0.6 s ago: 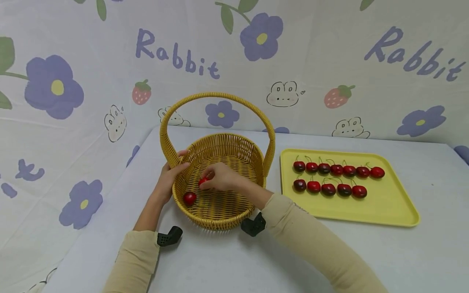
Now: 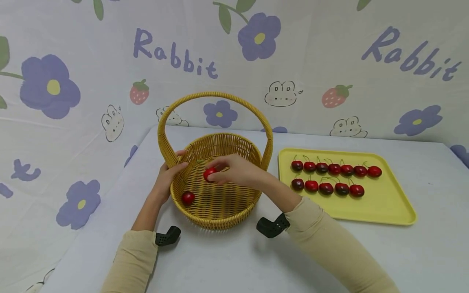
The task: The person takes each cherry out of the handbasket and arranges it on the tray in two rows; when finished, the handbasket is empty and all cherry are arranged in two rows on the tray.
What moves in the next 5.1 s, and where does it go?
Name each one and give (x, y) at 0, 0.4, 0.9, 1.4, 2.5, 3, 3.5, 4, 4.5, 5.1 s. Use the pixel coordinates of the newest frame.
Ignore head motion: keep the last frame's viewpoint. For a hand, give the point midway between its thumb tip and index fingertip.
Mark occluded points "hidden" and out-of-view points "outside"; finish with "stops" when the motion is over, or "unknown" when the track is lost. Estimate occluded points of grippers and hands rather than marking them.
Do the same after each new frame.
red cherry with stem: (210, 174) (222, 179) (241, 185) (268, 186) (324, 191) (350, 191) (370, 187) (374, 191) stops
right hand: (214, 173) (226, 175) (243, 180) (266, 181) (318, 184) (342, 183) (362, 180) stops

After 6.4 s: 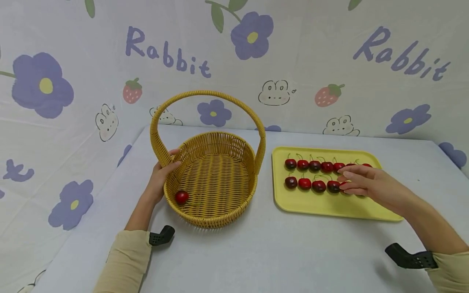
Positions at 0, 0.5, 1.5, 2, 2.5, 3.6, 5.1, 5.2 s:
red cherry with stem: (182, 197) (182, 197) (182, 197) (182, 197) (182, 197) (181, 197) (218, 185) (222, 185)
right hand: (337, 170) (306, 173) (250, 176) (227, 172) (214, 176) (192, 189) (220, 179) (223, 180)

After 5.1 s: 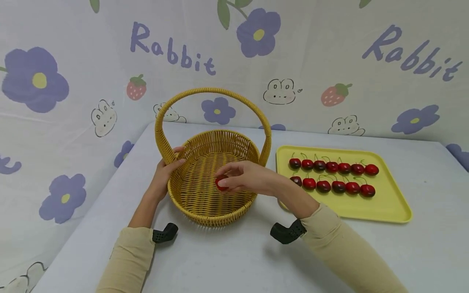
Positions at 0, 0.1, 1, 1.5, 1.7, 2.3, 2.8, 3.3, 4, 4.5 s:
red cherry with stem: (222, 183) (226, 184) (280, 193) (312, 196) (326, 191) (374, 186) (383, 192) (379, 194) stops
left hand: (193, 152) (193, 153) (192, 155) (192, 155) (193, 154) (193, 154) (193, 154) (193, 154) (194, 154) (172, 141)
right hand: (224, 178) (227, 178) (278, 187) (308, 189) (322, 185) (366, 179) (372, 184) (369, 187) (383, 182) (414, 157)

